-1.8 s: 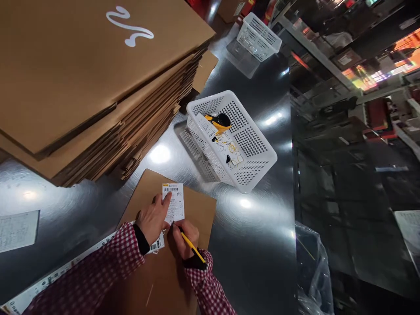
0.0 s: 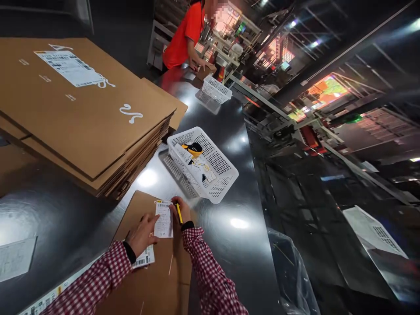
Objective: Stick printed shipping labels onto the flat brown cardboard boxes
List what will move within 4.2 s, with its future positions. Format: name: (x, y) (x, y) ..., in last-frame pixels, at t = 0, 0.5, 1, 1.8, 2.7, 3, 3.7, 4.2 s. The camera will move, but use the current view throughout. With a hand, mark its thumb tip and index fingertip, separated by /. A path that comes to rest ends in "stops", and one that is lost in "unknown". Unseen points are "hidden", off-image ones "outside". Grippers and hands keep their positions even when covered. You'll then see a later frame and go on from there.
yellow pen-style cutter: (179, 213) (214, 184) (207, 187) stops
strip of shipping labels: (156, 230) (149, 240) (145, 272) (162, 305) (185, 267) (189, 255) (176, 238) (186, 267)
right hand: (172, 205)/(173, 202) (207, 180)/(207, 178) (175, 233)/(171, 231) (196, 269)/(194, 268) (197, 239)/(196, 241) (197, 225)/(196, 227) (202, 212)/(197, 208) (189, 286)/(177, 268)

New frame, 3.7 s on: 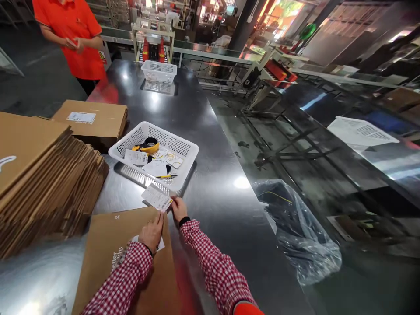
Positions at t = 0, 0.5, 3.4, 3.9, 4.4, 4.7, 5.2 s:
strip of shipping labels: (148, 242) (129, 278) outside outside outside outside outside
flat brown cardboard box: (128, 267) (128, 267) (128, 267) (131, 277) (208, 293) outside outside
white shipping label: hidden hidden (117, 270) (235, 284) stops
left hand: (156, 226)/(164, 214) (113, 245)/(117, 241) outside outside outside outside outside
right hand: (171, 204)/(167, 202) (129, 296)/(123, 282) (131, 250)/(142, 231) (168, 261)/(174, 249) (251, 301)/(249, 288) outside/(204, 295) outside

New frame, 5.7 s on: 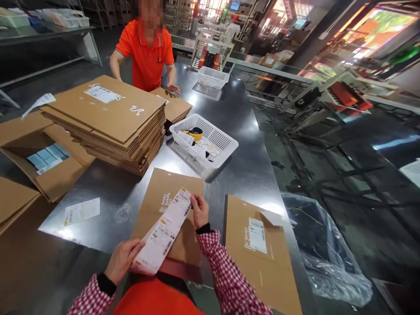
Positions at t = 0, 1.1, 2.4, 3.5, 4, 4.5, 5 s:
strip of shipping labels: (163, 233) (141, 252) (175, 263) (154, 266) (157, 258) (148, 264) (141, 251)
flat brown cardboard box: (172, 219) (167, 215) (258, 249) stops
white shipping label: hidden hidden hidden hidden (179, 214) (173, 204) (255, 233)
left hand: (144, 243)/(142, 254) (138, 236)/(137, 238) (172, 255)/(166, 250) (153, 269)/(152, 272) (144, 258)/(145, 257) (144, 250)/(147, 255) (133, 238)/(136, 240)
right hand: (189, 199)/(186, 200) (196, 220)/(200, 215) (281, 241)/(286, 238) (157, 267)/(158, 265) (185, 202)/(186, 199) (171, 201)/(179, 188) (196, 221)/(199, 214)

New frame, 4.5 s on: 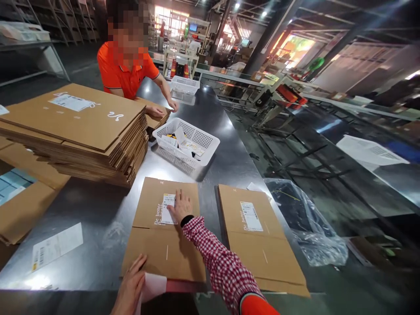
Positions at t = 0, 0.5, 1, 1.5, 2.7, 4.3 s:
strip of shipping labels: (151, 288) (140, 274) (144, 272) (149, 270) (160, 275) (246, 280)
flat brown cardboard box: (166, 229) (163, 229) (241, 242) (257, 236) (257, 236) hidden
white shipping label: (169, 209) (254, 219) (254, 219) (254, 219) (254, 219) hidden
white shipping label: hidden hidden hidden hidden (175, 209) (273, 222)
left hand: (143, 273)/(148, 276) (128, 262)/(132, 262) unknown
right hand: (165, 208)/(172, 192) (195, 223)/(197, 215) (273, 227)/(273, 221) (170, 312)/(156, 299) (177, 203)/(180, 198) unknown

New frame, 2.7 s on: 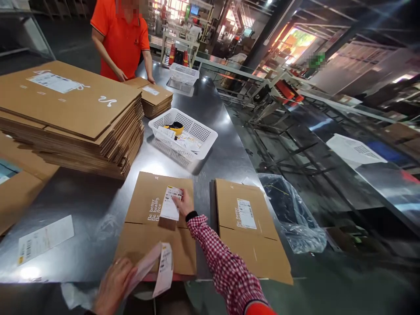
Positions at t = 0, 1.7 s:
strip of shipping labels: (154, 267) (238, 272)
white shipping label: (171, 203) (267, 217)
left hand: (136, 268)/(136, 270) (241, 253)/(233, 262)

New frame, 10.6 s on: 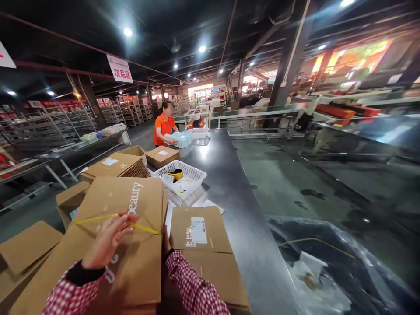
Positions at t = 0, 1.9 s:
strapped bundle of flat boxes: (115, 241) (114, 228)
left hand: (128, 216)/(128, 217) (117, 231)/(119, 233)

